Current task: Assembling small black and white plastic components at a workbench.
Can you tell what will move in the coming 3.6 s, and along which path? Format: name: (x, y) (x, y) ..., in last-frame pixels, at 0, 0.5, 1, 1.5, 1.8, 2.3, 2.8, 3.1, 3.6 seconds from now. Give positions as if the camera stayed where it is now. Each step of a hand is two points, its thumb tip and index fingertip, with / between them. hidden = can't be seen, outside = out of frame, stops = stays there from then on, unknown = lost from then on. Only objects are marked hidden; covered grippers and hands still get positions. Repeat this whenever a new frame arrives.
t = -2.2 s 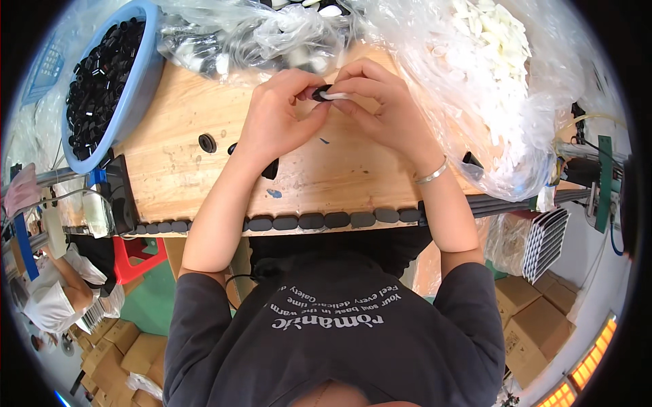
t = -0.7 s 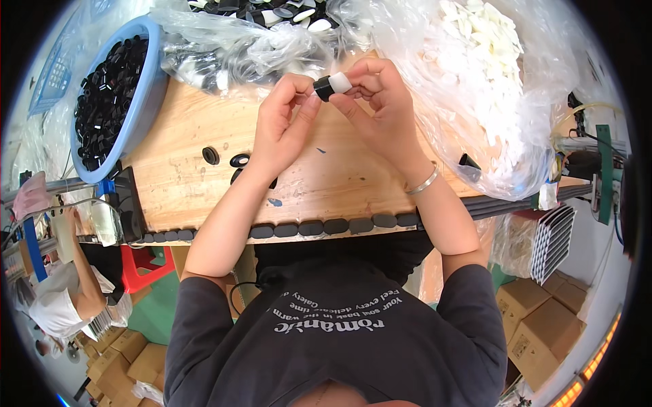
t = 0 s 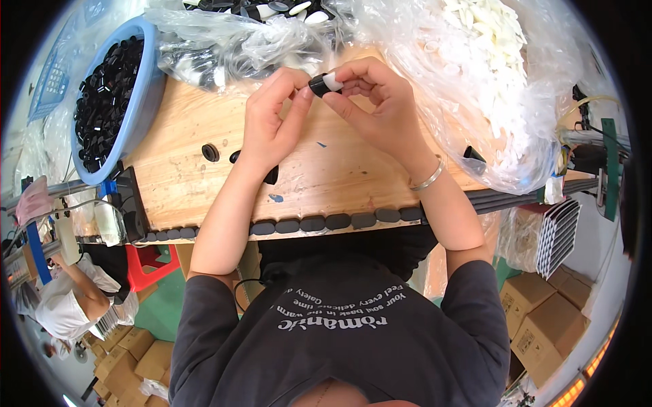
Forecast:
black oval plastic sleeve: (319, 85) (318, 85) (323, 88) (321, 92) (320, 95) (326, 87) (294, 80) (292, 77) (309, 89)
white bristle tuft: (332, 81) (328, 83) (327, 88) (323, 90) (321, 94) (326, 87) (294, 80) (292, 77) (309, 90)
left hand: (308, 89)/(310, 89) (310, 94)/(311, 89) (310, 97)/(313, 93) (312, 102)/(316, 87) (304, 99)/(312, 86) (321, 99)/(323, 69) (310, 100)/(290, 62) (303, 93)/(288, 56) (316, 107)/(309, 69)
right hand: (328, 99)/(333, 78) (327, 97)/(330, 77) (330, 102)/(332, 88) (329, 103)/(330, 91) (329, 108)/(331, 97) (321, 102)/(339, 86) (487, 43)/(491, 45) (514, 113)/(515, 109) (493, 117)/(497, 118)

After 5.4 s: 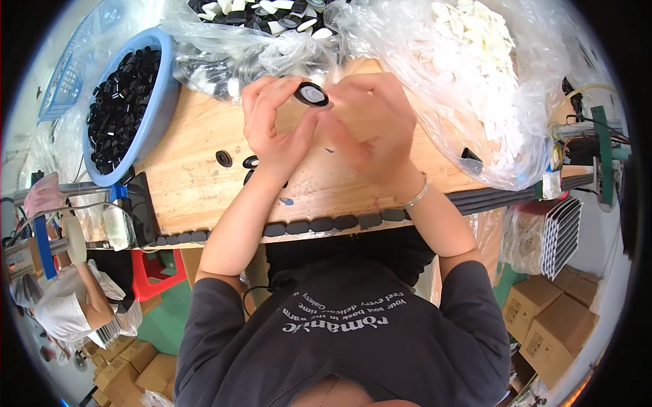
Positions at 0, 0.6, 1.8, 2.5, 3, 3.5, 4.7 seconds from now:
black oval plastic sleeve: (312, 95) (319, 97) (317, 91) (337, 103) (342, 113) (356, 83) hidden
white bristle tuft: (311, 95) (317, 96) (315, 91) hidden hidden (335, 88) hidden
black oval plastic sleeve: (251, 162) (251, 162) (251, 162) (251, 162) (251, 162) (251, 162) (265, 161)
left hand: (320, 104)/(302, 82) (326, 108)/(314, 83) (327, 107)/(316, 73) (338, 116)/(335, 83) (340, 123)/(342, 94) (330, 101)/(327, 82) (270, 164)/(269, 148)
right hand: (324, 114)/(326, 101) (319, 100)/(314, 96) (421, 55)/(420, 54) (340, 94)/(340, 91) (338, 107)/(330, 110) (351, 91)/(344, 82) (412, 59)/(415, 53)

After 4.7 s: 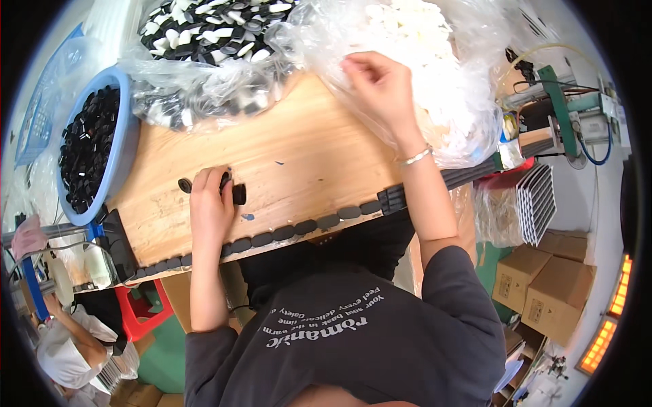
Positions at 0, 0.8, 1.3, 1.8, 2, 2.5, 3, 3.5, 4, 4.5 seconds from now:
black oval plastic sleeve: (224, 180) (270, 108) (263, 109) (273, 99) (272, 102) (280, 92) (274, 99) (274, 103) (277, 98) (278, 100)
white bristle tuft: hidden (304, 89) (287, 113) (298, 103) (297, 104) (282, 98) (273, 105) (273, 109) stops
left hand: (229, 183)/(227, 168) (278, 123)/(268, 89) (279, 125)/(269, 95) (274, 116)/(270, 104) (273, 116)/(271, 107) (269, 108)/(271, 106) (264, 111)/(264, 110) (276, 117)/(278, 111) stops
right hand: (344, 62)/(348, 57) (305, 86)/(301, 74) (284, 121)/(278, 109) (291, 107)/(283, 97) (288, 111)/(279, 100) (287, 104)/(305, 80) (283, 114)/(292, 96) (283, 118)/(286, 101) stops

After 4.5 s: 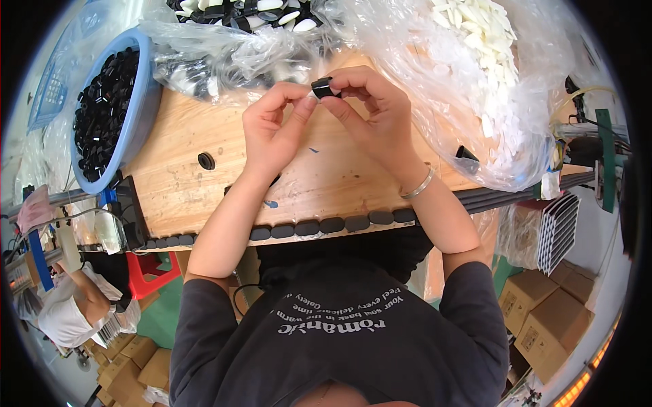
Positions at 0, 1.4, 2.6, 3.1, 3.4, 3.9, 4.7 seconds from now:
black oval plastic sleeve: (323, 88) (322, 97) (302, 97) (306, 105) (312, 108) (319, 109) (331, 113)
white bristle tuft: (312, 96) (321, 97) (302, 97) (306, 105) (312, 108) (316, 110) (326, 115)
small white oval insert: hidden hidden hidden hidden hidden (489, 115) (460, 115)
left hand: (315, 104)/(314, 95) (310, 106)/(315, 87) (305, 112)/(300, 75) (308, 118)/(310, 85) (311, 121)/(314, 89) (318, 123)/(320, 91) (334, 129)/(329, 96)
right hand: (326, 104)/(330, 87) (323, 111)/(331, 96) (493, 138)/(496, 136) (483, 119)/(487, 111) (479, 111)/(482, 109) (492, 117)/(495, 113) (465, 102)/(471, 102)

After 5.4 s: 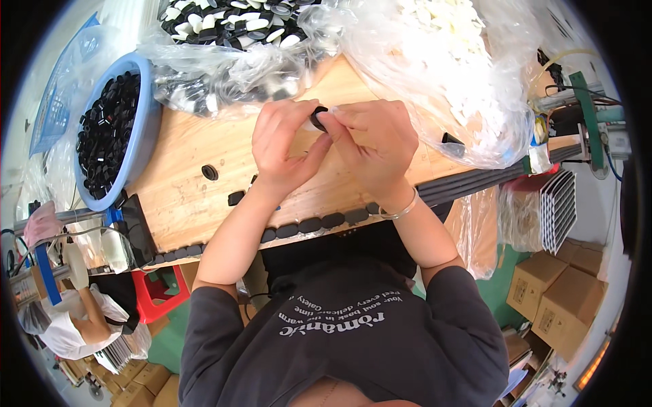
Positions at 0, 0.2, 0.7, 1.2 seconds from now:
small white oval insert: (331, 114) (317, 115) (316, 114) hidden
left hand: (324, 130)/(316, 106) (311, 126)/(302, 100) (317, 124)/(308, 97) (315, 123)/(311, 100)
right hand: (326, 119)/(338, 119) (324, 132)/(327, 123) (334, 113)/(330, 95) (314, 116)/(309, 107)

